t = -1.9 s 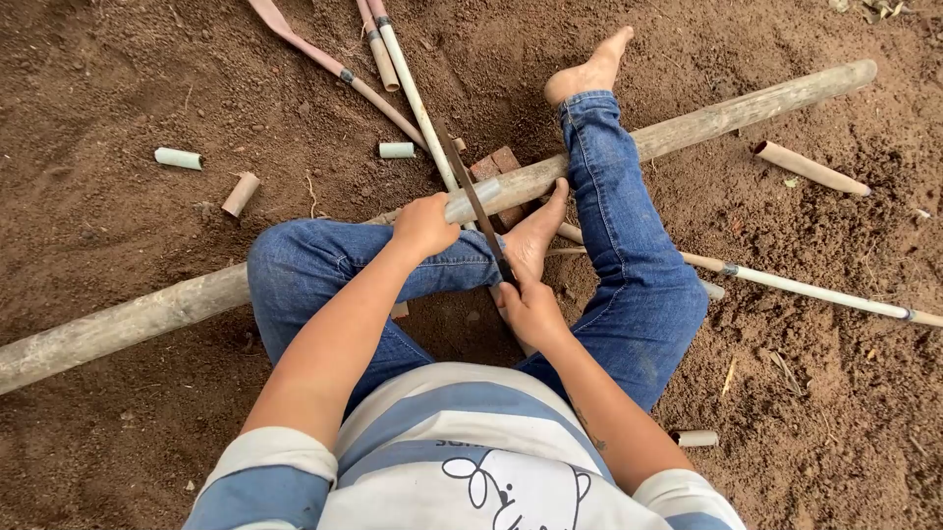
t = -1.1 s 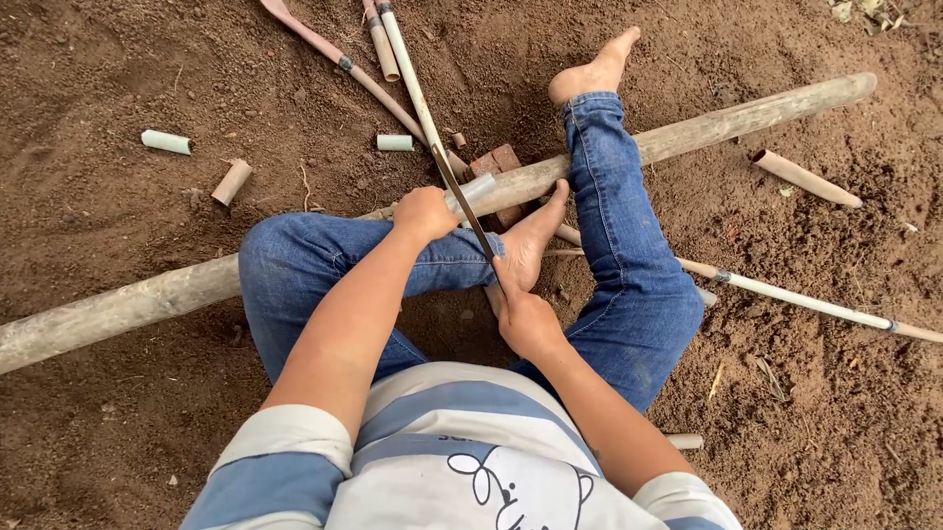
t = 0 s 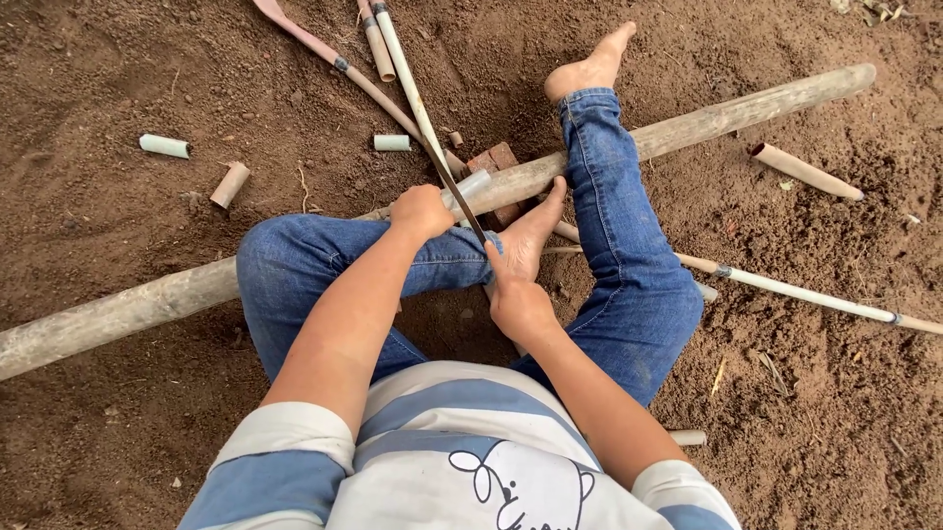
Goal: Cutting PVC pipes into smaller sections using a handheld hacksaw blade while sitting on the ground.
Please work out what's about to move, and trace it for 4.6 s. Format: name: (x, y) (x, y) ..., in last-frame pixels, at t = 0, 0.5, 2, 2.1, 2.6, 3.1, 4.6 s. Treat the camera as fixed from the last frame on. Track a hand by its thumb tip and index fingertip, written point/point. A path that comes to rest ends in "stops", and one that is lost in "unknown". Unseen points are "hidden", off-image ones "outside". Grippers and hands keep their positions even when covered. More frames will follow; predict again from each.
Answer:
left hand: (446, 215)/(435, 205) (446, 217)/(433, 209) (449, 224)/(439, 218) (448, 226)/(438, 217) (445, 221)/(430, 206) (434, 216)/(415, 210) (446, 215)/(435, 212)

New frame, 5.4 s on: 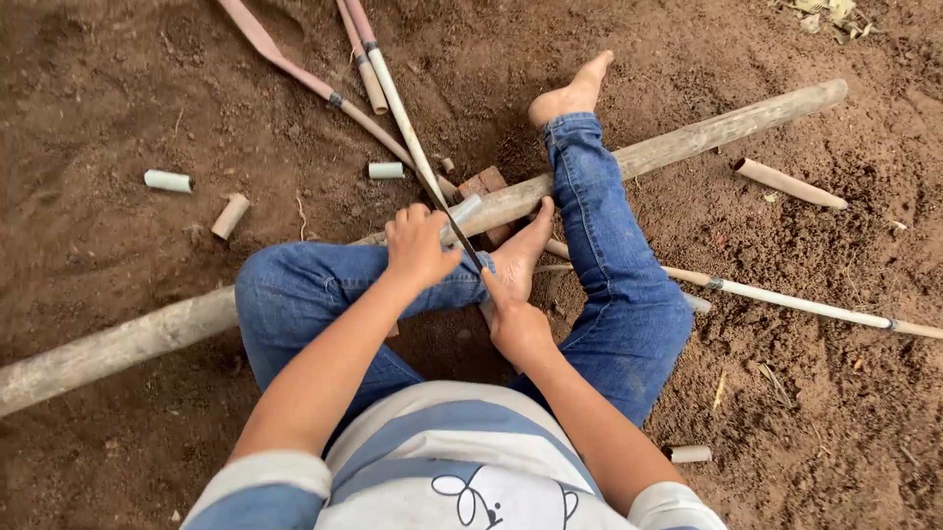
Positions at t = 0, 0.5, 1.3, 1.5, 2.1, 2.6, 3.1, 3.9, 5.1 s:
hacksaw blade: (458, 233) (471, 238) (467, 242) (467, 239) (456, 231) (452, 226) (463, 221) (476, 248) (453, 251)
right hand: (499, 310)/(487, 271) (508, 319)/(497, 277) (507, 320)/(495, 280) (506, 322)/(495, 280) (497, 310)/(488, 274) (487, 300)/(493, 259) (494, 279)/(490, 260) (515, 324)/(507, 282) (500, 326)/(488, 287)

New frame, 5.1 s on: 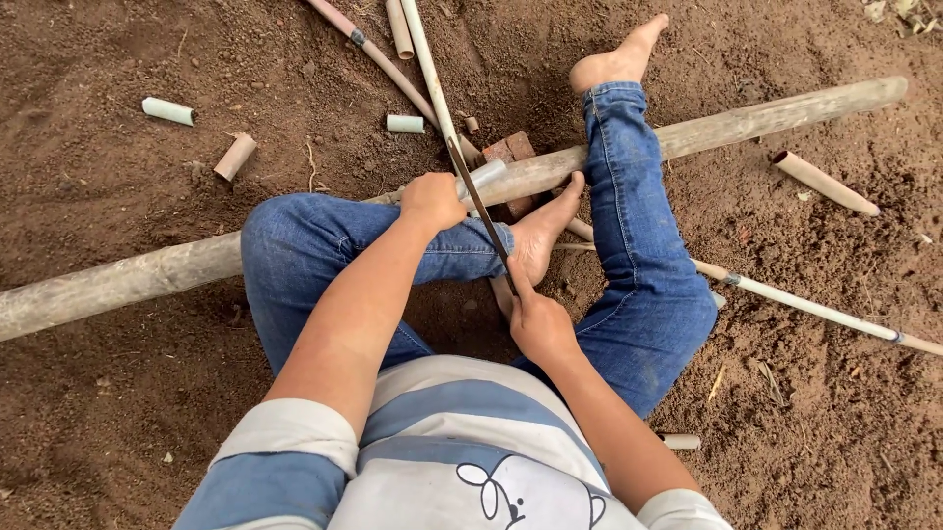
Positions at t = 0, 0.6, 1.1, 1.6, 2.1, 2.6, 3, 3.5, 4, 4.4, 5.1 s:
hacksaw blade: (482, 215) (483, 211) (489, 214) (483, 201) (455, 178) (474, 199) (475, 196) (479, 202) (483, 213) (479, 212) (495, 205)
short gray PVC pipe: (473, 183) (476, 180) (473, 181) (473, 185) (452, 177) (471, 188) stops
left hand: (462, 206)/(448, 201) (459, 203)/(448, 192) (457, 210)/(449, 202) (463, 210)/(449, 204) (441, 201)/(426, 197) (459, 212)/(446, 203) (462, 211)/(449, 201) (460, 210)/(449, 201) (463, 205)/(451, 194) stops
right hand: (521, 299)/(514, 257) (516, 291)/(508, 249) (519, 300)/(515, 257) (509, 288)/(500, 240) (484, 270)/(474, 220) (499, 271)/(490, 224) (504, 268)/(497, 224) (515, 287)/(507, 244) (506, 294)/(506, 249) (509, 293)/(509, 254) (516, 290)/(520, 252)

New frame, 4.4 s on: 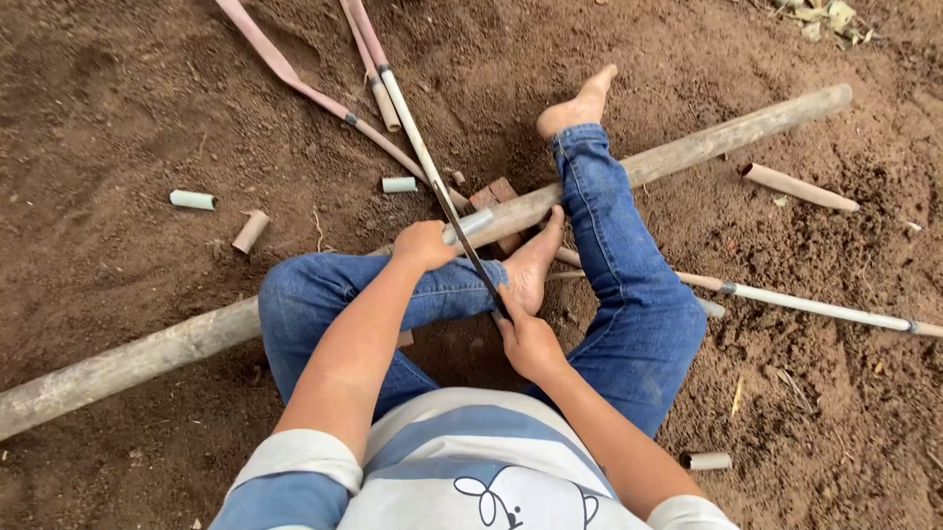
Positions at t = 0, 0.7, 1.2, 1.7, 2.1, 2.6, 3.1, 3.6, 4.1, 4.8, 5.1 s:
hacksaw blade: (470, 252) (484, 243) (470, 252) (465, 245) (471, 257) (458, 243) (454, 234) (449, 232) (450, 231) (471, 252) (462, 233)
right hand: (508, 323)/(504, 286) (514, 320)/(514, 284) (508, 324)/(501, 287) (505, 317)/(496, 279) (520, 337)/(509, 300) (500, 308)/(487, 272) (493, 297)/(483, 263) (488, 293)/(478, 257) (490, 291)/(479, 257) (512, 328)/(503, 292) (499, 300)/(489, 264)

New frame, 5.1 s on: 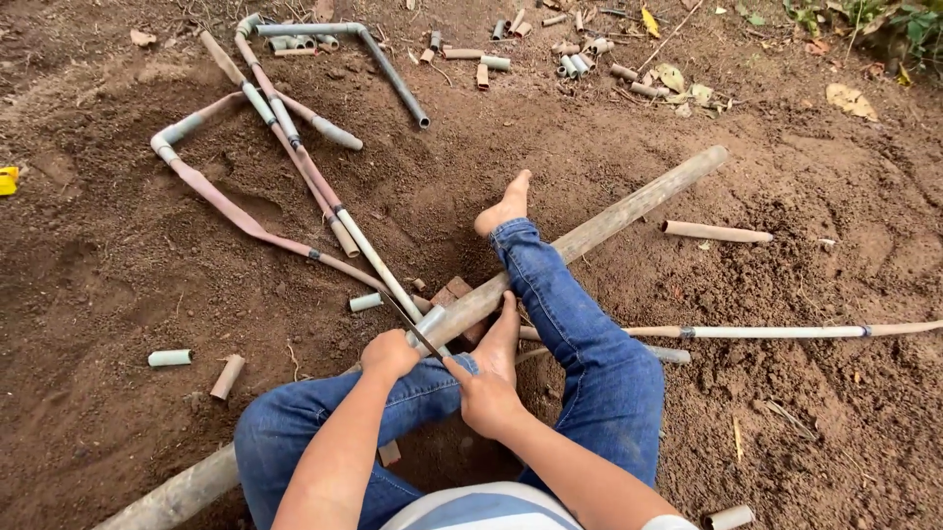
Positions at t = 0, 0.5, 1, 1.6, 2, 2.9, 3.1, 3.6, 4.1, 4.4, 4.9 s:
hacksaw blade: (420, 336) (424, 340) (423, 337) (426, 345) (433, 346) (420, 360) (416, 351) (413, 340) (419, 339) stops
left hand: (414, 352)/(404, 355) (410, 351)/(403, 352) (410, 350)/(402, 351) (409, 350)/(402, 350) (403, 328)/(405, 339) (386, 333)/(389, 351) (400, 333)/(402, 352) stops
right hand: (467, 391)/(451, 359) (479, 404)/(462, 371) (474, 398)/(458, 365) (483, 410)/(466, 376) (483, 415)/(469, 376) (474, 422)/(450, 385) (453, 400)/(437, 366) (448, 402)/(447, 383) (452, 401)/(452, 378) (465, 405)/(460, 367) (461, 407)/(454, 369)

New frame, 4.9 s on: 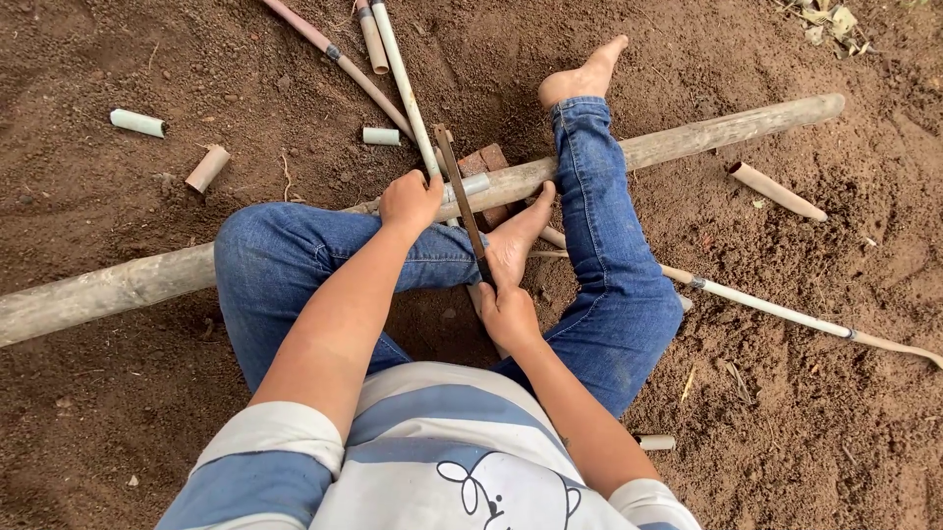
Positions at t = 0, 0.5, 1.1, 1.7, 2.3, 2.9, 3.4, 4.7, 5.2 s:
hacksaw blade: (466, 209) (460, 208) (450, 202) (448, 209) (470, 223) (467, 230) (468, 234) (458, 218) (457, 212)
short gray PVC pipe: (457, 190) (459, 195) (436, 185) (432, 178) (456, 191) (456, 195) (459, 200) (458, 196) (464, 213)
left hand: (439, 180)/(428, 199) (441, 183)/(430, 202) (411, 171)/(402, 192) (409, 172)/(399, 190) (427, 183)/(426, 201) (432, 187)/(427, 202) (434, 190)/(429, 203) (430, 188)/(429, 203) (438, 193)/(433, 211)
right hand: (485, 290)/(489, 249) (484, 290)/(484, 248) (475, 281)/(468, 239) (483, 297)/(473, 249) (503, 305)/(500, 297) (502, 309)/(496, 269) (508, 321)/(500, 281) (491, 293)/(486, 256) (487, 285)/(479, 245)

